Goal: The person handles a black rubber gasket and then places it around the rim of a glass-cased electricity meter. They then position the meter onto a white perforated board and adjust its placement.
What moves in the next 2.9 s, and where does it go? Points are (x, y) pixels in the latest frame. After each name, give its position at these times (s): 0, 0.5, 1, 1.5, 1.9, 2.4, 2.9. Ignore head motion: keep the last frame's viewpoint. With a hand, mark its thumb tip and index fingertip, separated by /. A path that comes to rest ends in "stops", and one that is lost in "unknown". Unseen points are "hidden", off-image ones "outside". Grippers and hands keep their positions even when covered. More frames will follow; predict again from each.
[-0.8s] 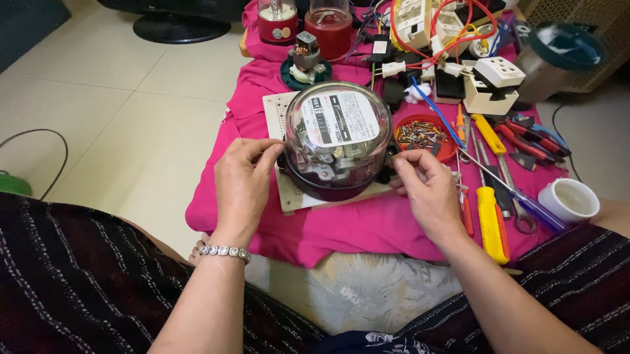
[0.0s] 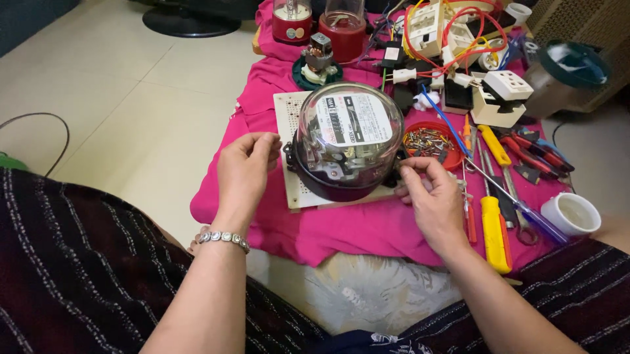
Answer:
left hand: (268, 137)/(276, 139) (283, 148)/(286, 143) (288, 149)/(290, 136) (287, 147)/(290, 134) (288, 148)/(289, 135) (288, 149)/(288, 138) (287, 144)/(286, 138)
right hand: (406, 172)/(403, 166) (414, 151)/(409, 144) (398, 148)/(395, 134) (395, 147)/(390, 133) (399, 132)/(390, 117) (397, 135)/(387, 121) (395, 142)/(390, 131)

